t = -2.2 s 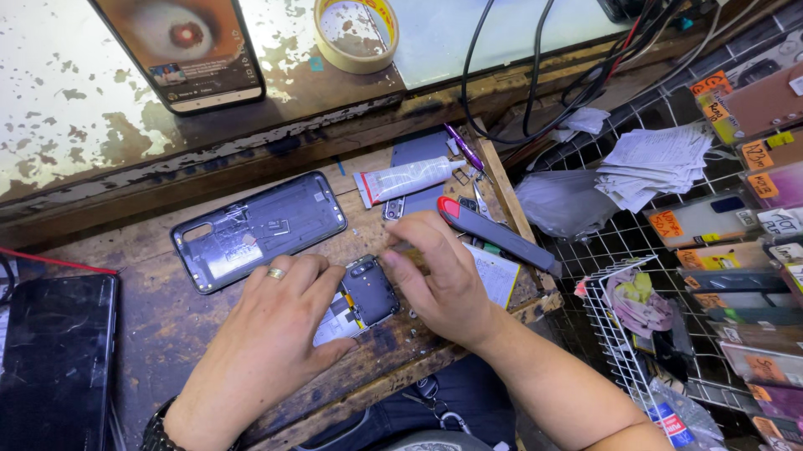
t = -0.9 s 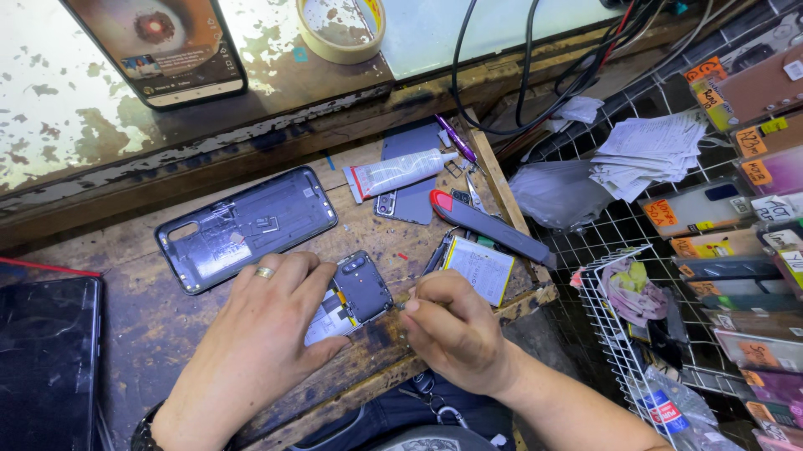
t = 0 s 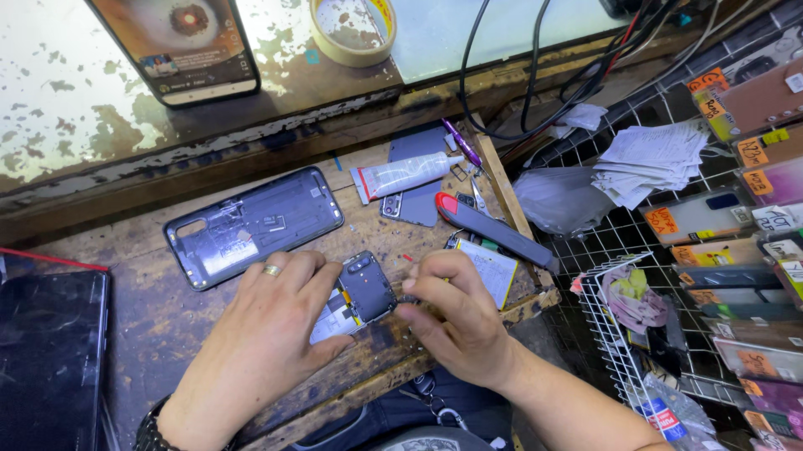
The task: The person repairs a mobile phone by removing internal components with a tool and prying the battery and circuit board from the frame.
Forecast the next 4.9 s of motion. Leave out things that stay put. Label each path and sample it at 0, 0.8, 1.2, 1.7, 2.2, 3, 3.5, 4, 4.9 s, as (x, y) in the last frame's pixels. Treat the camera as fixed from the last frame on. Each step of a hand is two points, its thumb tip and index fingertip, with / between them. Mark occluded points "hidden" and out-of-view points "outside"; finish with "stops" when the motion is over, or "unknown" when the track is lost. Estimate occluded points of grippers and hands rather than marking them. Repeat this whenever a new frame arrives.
silver precision screwdriver: (409, 299) (408, 303) (402, 306) (428, 306) (415, 311) (399, 316) (379, 325) (374, 329) (372, 330)
right hand: (401, 313)/(408, 281) (412, 303)/(408, 275) (410, 320)/(411, 286) (422, 321)/(443, 286) (415, 318)/(427, 292) (398, 327)/(411, 296) (384, 330)/(389, 311) (384, 333)/(385, 319) (385, 333)/(378, 314)

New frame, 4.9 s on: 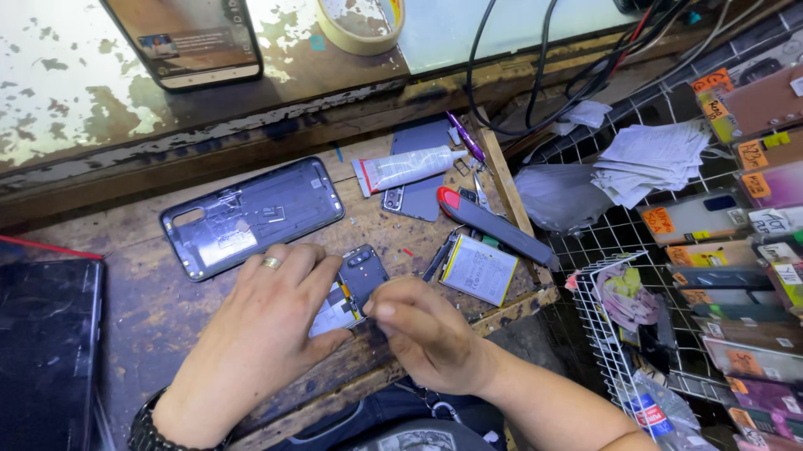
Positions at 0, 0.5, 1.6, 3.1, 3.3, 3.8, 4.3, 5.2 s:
opened smartphone with exposed battery: (329, 306) (334, 304) (329, 302) (277, 286) (303, 256) (288, 248) (204, 222) (245, 246)
silver precision screwdriver: (378, 319) (437, 282) (404, 294) (389, 309) stops
black plastic motherboard cover: (365, 273) (371, 278) (369, 274) (297, 212) (283, 202) (243, 173) (194, 137) (234, 164)
left hand: (341, 338)/(344, 259) (340, 338)/(342, 262) (337, 339)/(315, 249) (266, 273)/(301, 231) (336, 297)/(284, 227) (320, 285)/(276, 212) (137, 203)/(222, 168) (175, 219)/(273, 210)
right hand: (389, 323)/(386, 304) (428, 296)/(455, 258) (415, 300)/(422, 275) (331, 194)/(304, 179) (351, 165)/(297, 177) (344, 168)/(301, 174) (277, 183)/(264, 170) (281, 193)/(267, 137)

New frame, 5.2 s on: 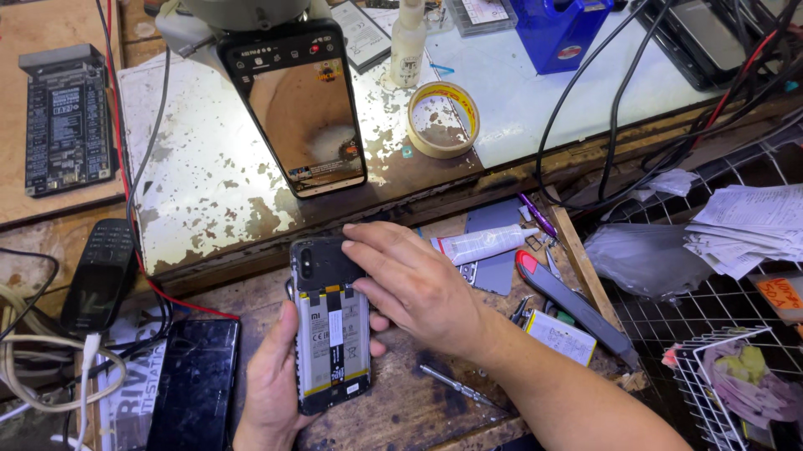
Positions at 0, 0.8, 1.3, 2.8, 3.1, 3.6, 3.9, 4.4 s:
opened smartphone with exposed battery: (331, 326) (342, 328) (308, 323) (326, 333) (328, 333) (331, 333) (327, 329) (323, 332)
silver precision screwdriver: (459, 387) (459, 387) (459, 387) (364, 296) (366, 295) (383, 292) (384, 287) (419, 276)
black plastic motherboard cover: (326, 262) (340, 262) (301, 263) (327, 270) (329, 270) (331, 271) (326, 267) (323, 269)
left hand: (282, 304)/(354, 293) (297, 302)/(367, 295) (258, 306)/(330, 280) (286, 311)/(338, 287) (288, 311)/(339, 288) (308, 318)/(329, 264) (306, 314)/(321, 260) (297, 312)/(319, 260)
right hand: (360, 287)/(351, 246) (374, 283)/(364, 243) (424, 337)/(421, 320) (391, 311)/(398, 299) (393, 310)/(398, 299) (395, 302)/(398, 278) (398, 298)/(399, 287) (430, 283)/(429, 271)

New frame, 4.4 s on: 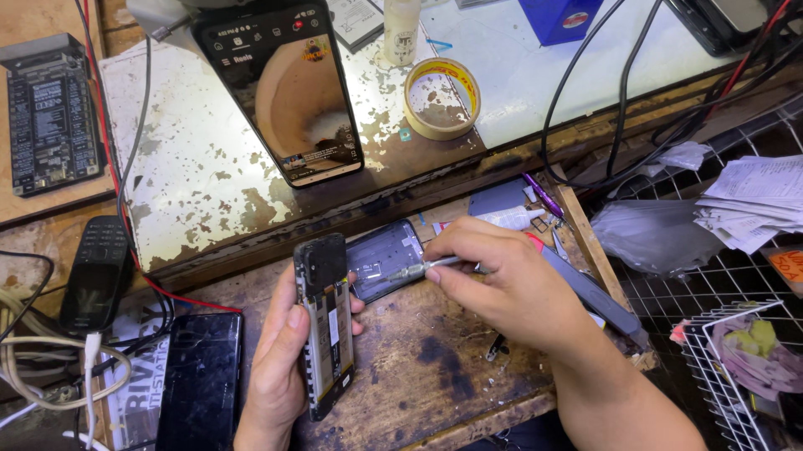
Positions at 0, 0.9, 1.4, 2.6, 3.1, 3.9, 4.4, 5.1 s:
opened smartphone with exposed battery: (325, 326) (368, 350) (375, 352) (341, 328) stops
silver precision screwdriver: (420, 268) (471, 419) stops
black plastic motherboard cover: (322, 262) (376, 282) (377, 285) (397, 278) hidden hidden hidden hidden
left hand: (296, 308)/(318, 252) (340, 322)/(362, 268) (354, 314)/(358, 260) (296, 298)/(355, 269) (302, 309)/(345, 274) (312, 323)/(346, 276) (313, 320)/(344, 272) (318, 327)/(341, 275)
right hand: (432, 274)/(432, 261) (380, 311)/(362, 252) (387, 311)/(365, 251) (395, 259)/(385, 238) (368, 296)/(357, 283) (371, 298)/(359, 288) (372, 303)/(370, 291) (360, 314)/(360, 295)

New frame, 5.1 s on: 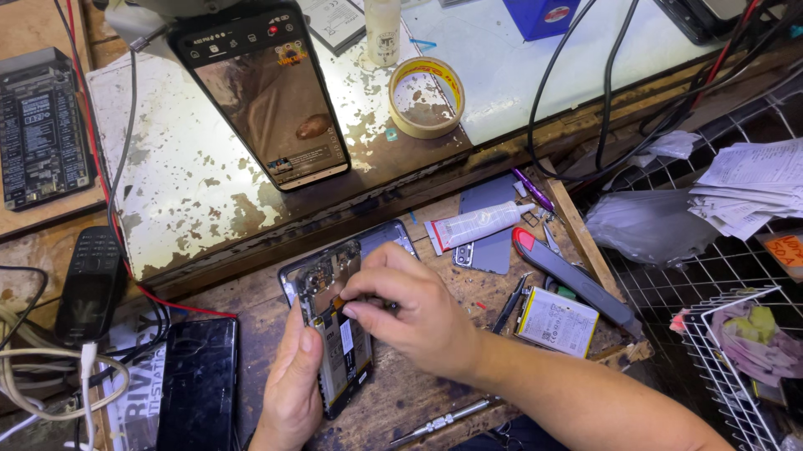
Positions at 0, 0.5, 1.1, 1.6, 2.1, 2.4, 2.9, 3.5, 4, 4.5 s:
opened smartphone with exposed battery: (336, 331) (323, 326) (313, 324) (313, 326) (311, 325) (304, 324) (298, 318) (285, 323) (279, 324) (260, 312)
left hand: (307, 330)/(330, 277) (278, 315)/(319, 269) (263, 319)/(315, 274) (273, 324)/(310, 278) (272, 322)/(311, 279) (262, 324)/(308, 272) (246, 319)/(305, 266) (223, 314)/(295, 266) (210, 317)/(281, 266) (184, 336)/(240, 263)
right hand: (348, 315)/(347, 296) (370, 342)/(367, 329) (348, 341)/(333, 297) (342, 354)/(326, 314) (341, 348)/(320, 310) (335, 371)/(315, 334) (334, 370)/(320, 314) (337, 374)/(328, 354) (345, 342)/(340, 325) (349, 340)/(330, 308)

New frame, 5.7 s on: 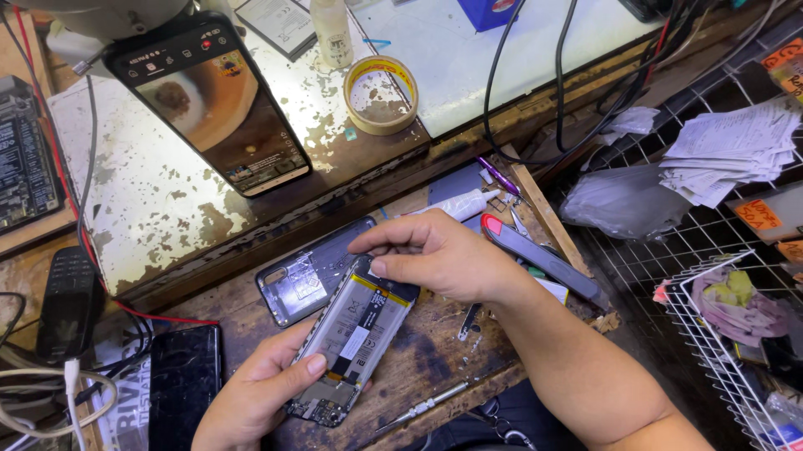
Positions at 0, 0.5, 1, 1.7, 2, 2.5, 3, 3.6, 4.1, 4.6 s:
opened smartphone with exposed battery: (353, 340) (368, 342) (336, 349) (338, 343) (339, 343) (346, 344) (358, 370) (360, 377) (361, 378) (360, 384)
silver precision screwdriver: (430, 403) (430, 403) (430, 403) (430, 403) (430, 403) (430, 403) (411, 427) (435, 393) (406, 344) (399, 351)
left hand: (323, 362)/(350, 320) (383, 390)/(339, 296) (346, 365)/(347, 294) (344, 359)/(347, 292) (348, 368)/(346, 291) (361, 389)/(328, 306) (355, 405)/(347, 329) (354, 411)/(358, 337) (358, 420)/(352, 336) (353, 434)/(350, 341)
right hand: (376, 267)/(351, 253) (370, 288)/(354, 278) (361, 302)/(333, 247) (353, 307)/(337, 248) (357, 307)/(334, 252) (422, 318)/(417, 301) (454, 433)/(442, 412) (467, 401)/(451, 386) (419, 342)/(419, 320) (412, 353)/(410, 328)

